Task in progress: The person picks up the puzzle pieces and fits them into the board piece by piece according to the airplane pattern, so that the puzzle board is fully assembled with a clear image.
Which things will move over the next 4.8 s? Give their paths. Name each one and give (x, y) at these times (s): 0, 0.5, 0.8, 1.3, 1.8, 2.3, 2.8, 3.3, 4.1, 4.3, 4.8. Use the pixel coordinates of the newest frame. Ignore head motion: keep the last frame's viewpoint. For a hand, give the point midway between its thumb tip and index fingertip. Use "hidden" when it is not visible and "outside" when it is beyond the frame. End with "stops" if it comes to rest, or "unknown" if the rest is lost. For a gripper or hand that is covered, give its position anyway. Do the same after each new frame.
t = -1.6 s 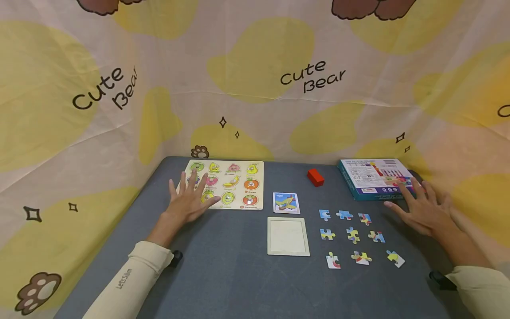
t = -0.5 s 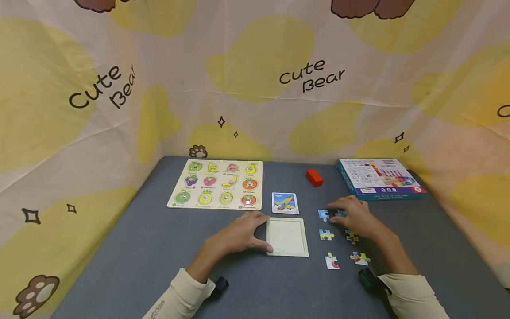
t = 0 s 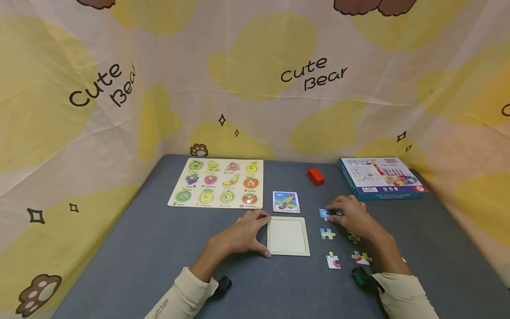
blue sky corner puzzle piece: (324, 214) (324, 214) (323, 213) (323, 212) (306, 216) (285, 224) (275, 226) stops
right hand: (325, 215) (324, 216) (324, 215) (324, 215) (307, 218) (287, 226) (277, 227) (276, 225) (293, 220) (304, 218) (334, 214)

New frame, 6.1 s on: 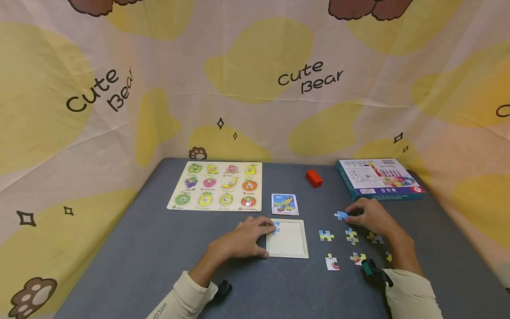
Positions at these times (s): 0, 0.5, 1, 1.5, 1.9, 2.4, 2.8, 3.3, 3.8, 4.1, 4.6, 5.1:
blue sky edge puzzle piece: (341, 215) (339, 213) (323, 213) (304, 218) (292, 224) (284, 226) (283, 227) (283, 227) (284, 226) stops
right hand: (343, 218) (340, 217) (324, 217) (304, 222) (292, 228) (286, 231) (284, 230) (283, 230) (284, 229) (284, 228) (291, 224) (327, 222)

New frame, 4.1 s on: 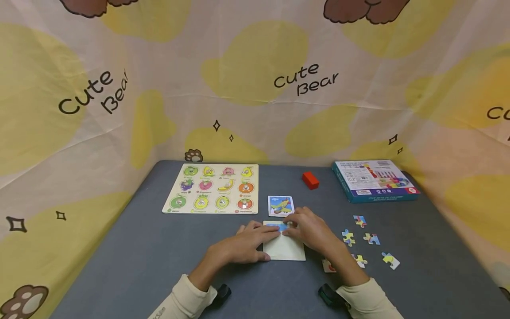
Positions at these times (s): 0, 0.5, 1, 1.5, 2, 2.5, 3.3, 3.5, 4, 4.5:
airplane tail corner puzzle piece: (359, 221) (359, 221) (359, 221) (359, 221) (360, 221) (360, 221) (360, 220) (357, 220) (336, 223) (313, 227)
right hand: (281, 230) (288, 226) (324, 223) (353, 221) (360, 222) (360, 222) (360, 224) (357, 223) (335, 226) (313, 230)

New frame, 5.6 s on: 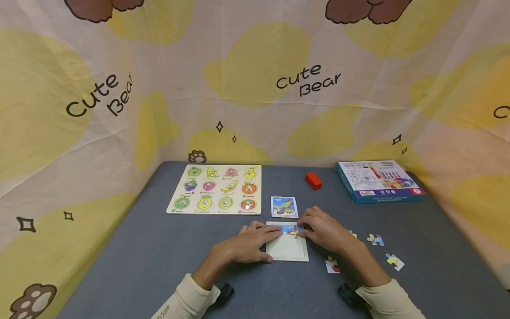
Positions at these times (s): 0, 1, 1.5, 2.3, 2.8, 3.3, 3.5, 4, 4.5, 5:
blue and yellow edge puzzle piece: (326, 239) (326, 239) (326, 239) (326, 239) (325, 238) (325, 238) (325, 238) (323, 235) (303, 236) (284, 239)
right hand: (296, 232) (294, 232) (294, 232) (321, 239) (324, 242) (325, 244) (325, 244) (322, 242) (304, 239) (286, 241)

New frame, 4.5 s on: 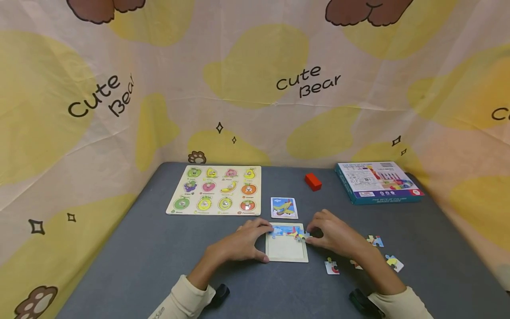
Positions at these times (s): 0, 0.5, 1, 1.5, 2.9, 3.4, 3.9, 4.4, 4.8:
blue and yellow edge puzzle piece: (303, 237) (284, 239) (275, 240) stops
right hand: (304, 239) (285, 241) (276, 243) (276, 243) (275, 241) (284, 237) (315, 236) (339, 239) (348, 239)

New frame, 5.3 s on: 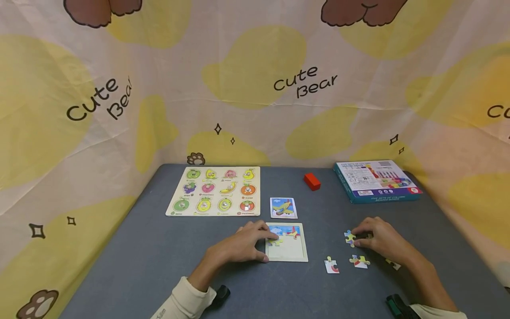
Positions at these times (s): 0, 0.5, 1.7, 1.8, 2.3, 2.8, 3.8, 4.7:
yellow airplane center puzzle piece: (350, 237) (351, 237) (319, 236) (314, 236) (294, 241) (285, 240) stops
right hand: (349, 241) (350, 242) (318, 241) (313, 241) (294, 242) (287, 243) (282, 242) (282, 239)

